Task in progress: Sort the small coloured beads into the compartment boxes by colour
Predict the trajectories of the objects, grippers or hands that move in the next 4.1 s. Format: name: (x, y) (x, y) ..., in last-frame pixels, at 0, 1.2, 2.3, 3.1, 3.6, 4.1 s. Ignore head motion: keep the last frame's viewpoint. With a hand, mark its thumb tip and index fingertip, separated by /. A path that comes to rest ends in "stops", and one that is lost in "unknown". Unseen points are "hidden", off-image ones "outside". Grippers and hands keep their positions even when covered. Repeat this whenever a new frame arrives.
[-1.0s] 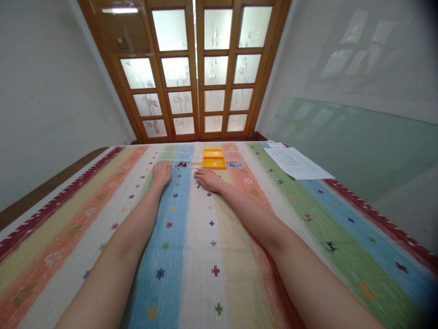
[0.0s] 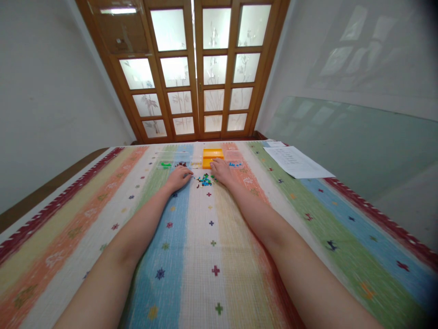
left hand: (191, 176)/(194, 177) (204, 180)/(207, 180) (186, 167)/(191, 167) (177, 161)/(183, 162) (168, 161)/(175, 160) unknown
right hand: (212, 164)/(210, 166) (210, 164)/(209, 169) (200, 175)/(200, 179) stops

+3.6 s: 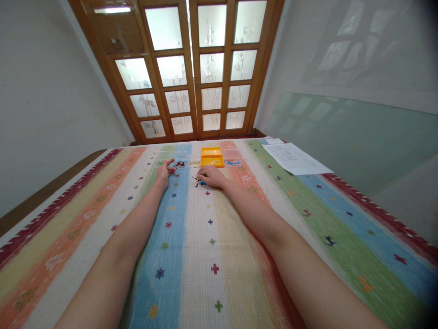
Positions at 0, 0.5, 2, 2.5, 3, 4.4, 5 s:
right hand: (197, 176)/(198, 180) (198, 174)/(200, 178) (201, 175)/(201, 179) (200, 173)/(202, 178) (214, 160)/(213, 165) (207, 171)/(206, 173) (207, 174)/(204, 173)

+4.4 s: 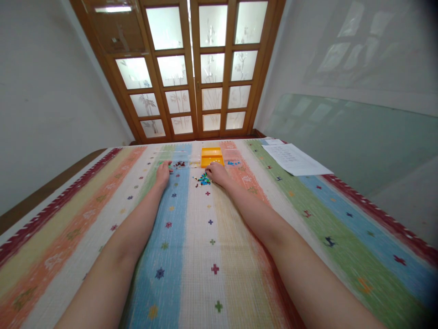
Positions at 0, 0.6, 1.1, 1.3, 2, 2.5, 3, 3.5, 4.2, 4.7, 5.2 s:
left hand: (166, 162)/(172, 163) (166, 162)/(173, 163) (167, 162)/(173, 163) (167, 162)/(173, 163) (169, 163)/(175, 164) (180, 168)/(183, 168) (179, 168)/(182, 168) (180, 169)/(184, 168) (183, 169)/(187, 168) (194, 177)/(197, 178) (189, 174)/(190, 176)
right hand: (207, 171)/(206, 173) (207, 174)/(205, 174) (205, 172)/(204, 172) (208, 168)/(206, 168) (232, 159)/(231, 159) (221, 160)/(219, 160) (196, 179)/(193, 177) (193, 180)/(192, 182) (230, 155)/(226, 160) (209, 167)/(208, 171) (196, 178)/(195, 181)

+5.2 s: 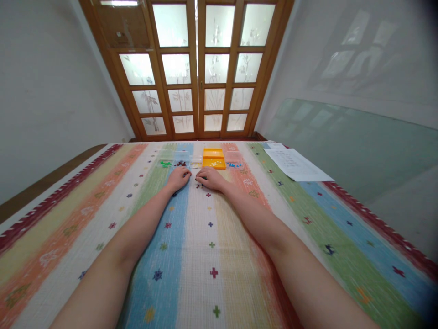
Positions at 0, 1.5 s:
right hand: (197, 179)/(196, 181) (219, 154)/(215, 156)

